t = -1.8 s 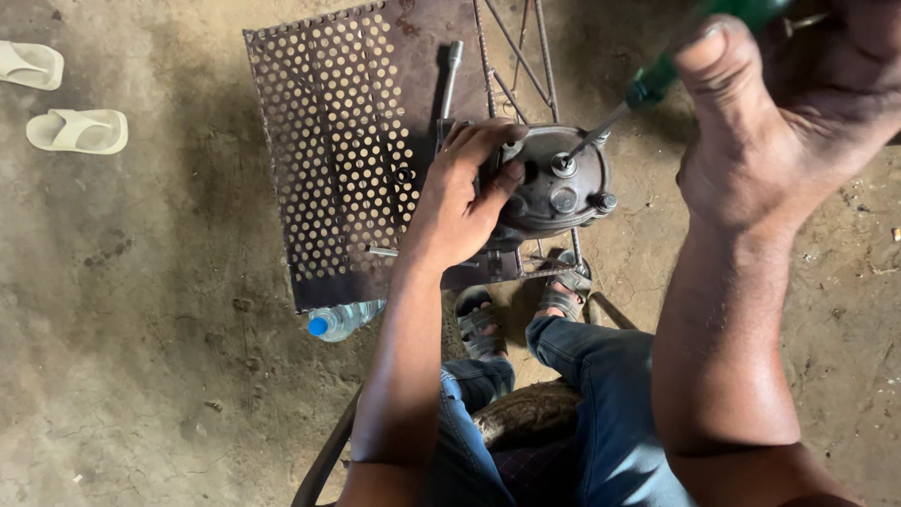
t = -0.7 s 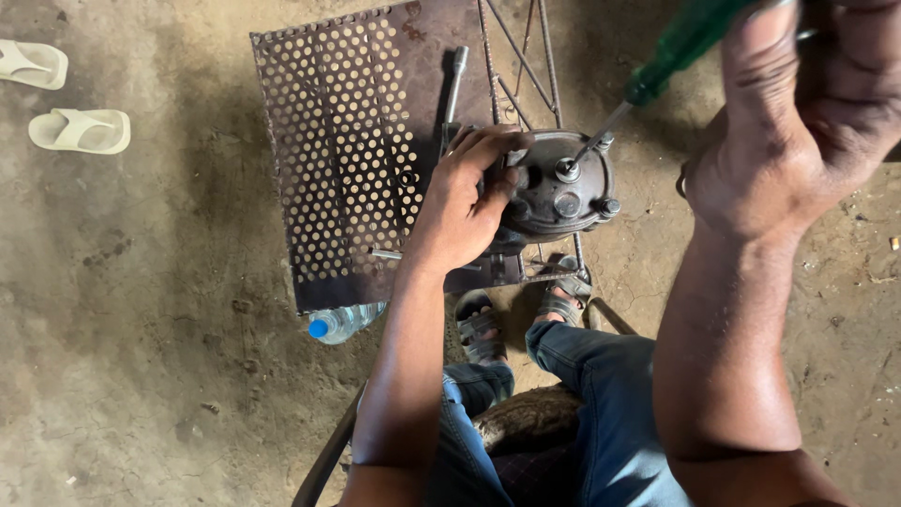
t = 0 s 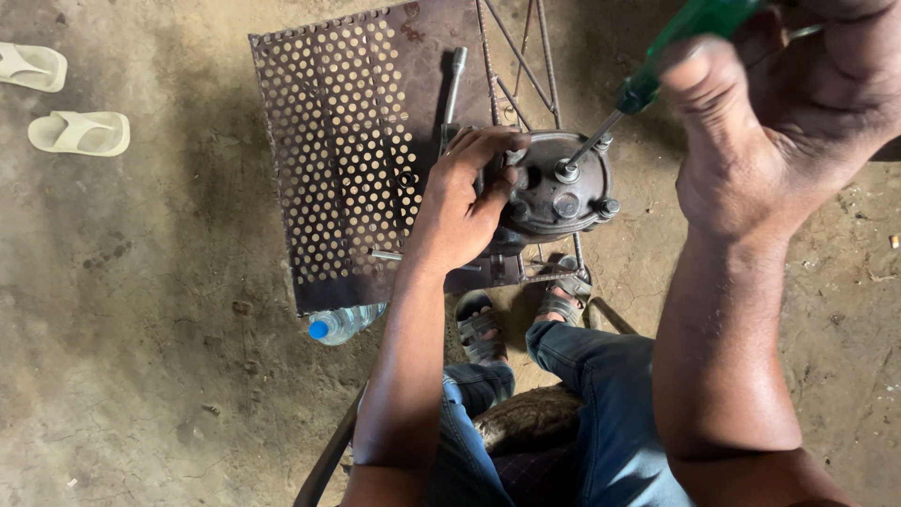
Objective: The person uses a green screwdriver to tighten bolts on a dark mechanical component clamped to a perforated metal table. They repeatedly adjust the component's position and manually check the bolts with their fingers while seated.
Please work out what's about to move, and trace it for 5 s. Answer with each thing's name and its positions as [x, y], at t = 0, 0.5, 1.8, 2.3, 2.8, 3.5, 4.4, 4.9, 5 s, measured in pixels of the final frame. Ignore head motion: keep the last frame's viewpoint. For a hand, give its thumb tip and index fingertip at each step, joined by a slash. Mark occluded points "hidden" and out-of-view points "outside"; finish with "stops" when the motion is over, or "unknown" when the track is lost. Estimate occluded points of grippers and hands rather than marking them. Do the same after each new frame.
green-handled screwdriver: [649, 82] [662, 89] [672, 78] [677, 91] [664, 89] stops
left hand: [507, 171]/[521, 139] [508, 171]/[522, 138] [515, 187]/[516, 173] [526, 242]/[517, 197] [522, 234]/[518, 198] [528, 246]/[526, 162] [538, 251]/[524, 142] stops
right hand: [715, 42]/[777, 2] [711, 52]/[776, 9] [740, 26]/outside [735, 38]/[773, 20] [727, 55]/[775, 18] [734, 57]/[768, 33] [735, 73]/[779, 23] [727, 70]/[773, 27] [740, 58]/[774, 28]

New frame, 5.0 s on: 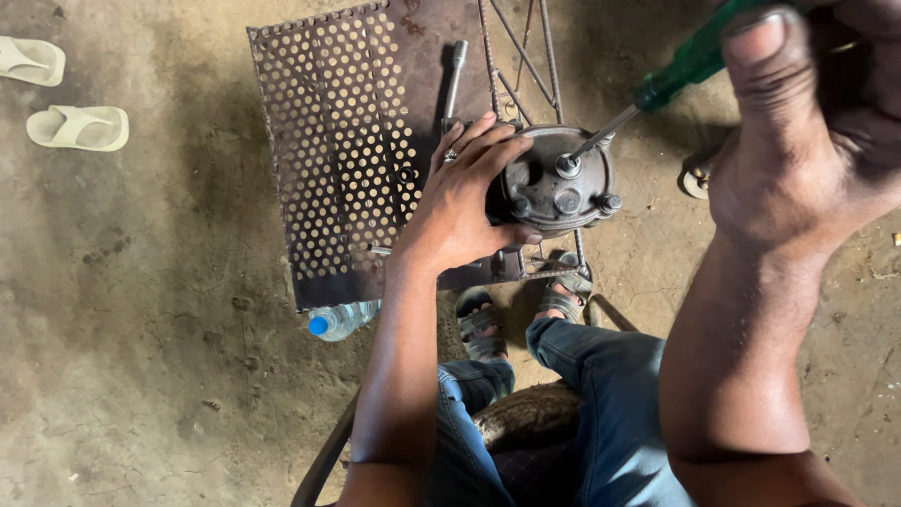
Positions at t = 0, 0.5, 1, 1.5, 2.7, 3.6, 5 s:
green-handled screwdriver: [667, 82] [656, 89] [670, 91] [673, 82] [665, 85] [562, 127] [371, 142]
left hand: [534, 243]/[524, 139] [538, 246]/[525, 140] [536, 246]/[524, 142] [534, 244]/[525, 142] [534, 244]/[524, 143] [515, 187]/[527, 175] [370, 167]/[357, 158]
right hand: [743, 45]/[777, 14] [722, 49]/[756, 25] [730, 51]/[774, 20] [752, 45]/[785, 13] [736, 50]/[778, 13] [638, 74]/[684, 12] [601, 139]/[594, 120]

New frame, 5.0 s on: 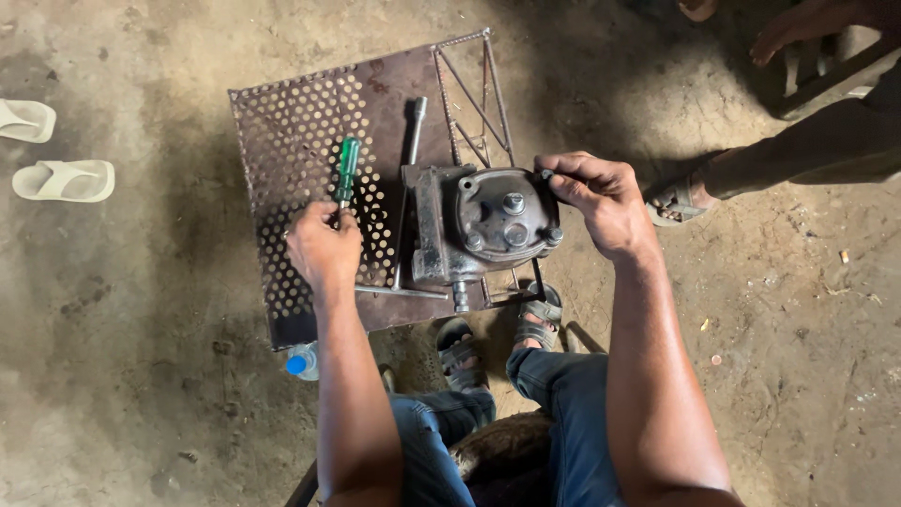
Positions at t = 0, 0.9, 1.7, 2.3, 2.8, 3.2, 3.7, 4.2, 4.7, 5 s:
left hand: [345, 213]/[333, 205] [493, 257]/[476, 225] [491, 254]/[477, 233] stops

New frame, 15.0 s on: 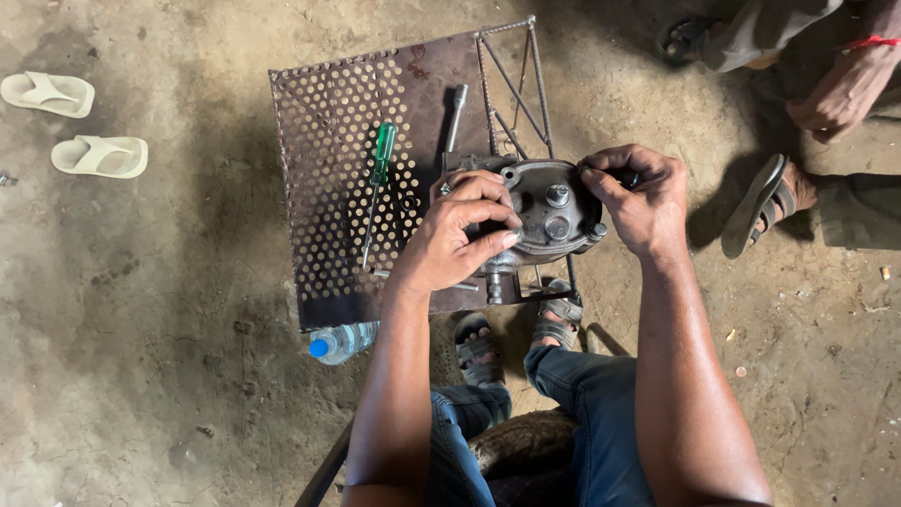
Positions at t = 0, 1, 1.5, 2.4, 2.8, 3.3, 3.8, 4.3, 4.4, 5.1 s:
hex bolt: [515, 231] [509, 230] [507, 229] [499, 239] stops
hex bolt: [598, 230] [598, 230] [593, 222] [578, 234] stops
left hand: [511, 244]/[513, 228] [512, 239]/[510, 225] [511, 234]/[507, 220] [496, 244]/[491, 227] stops
right hand: [590, 173]/[593, 168] [587, 173]/[590, 164] [592, 220]/[594, 205] [566, 232]/[580, 227] [575, 233]/[582, 226] [580, 239]/[584, 220] [577, 236]/[586, 225] [571, 230]/[584, 232] [574, 234]/[583, 226] [574, 233]/[585, 225]

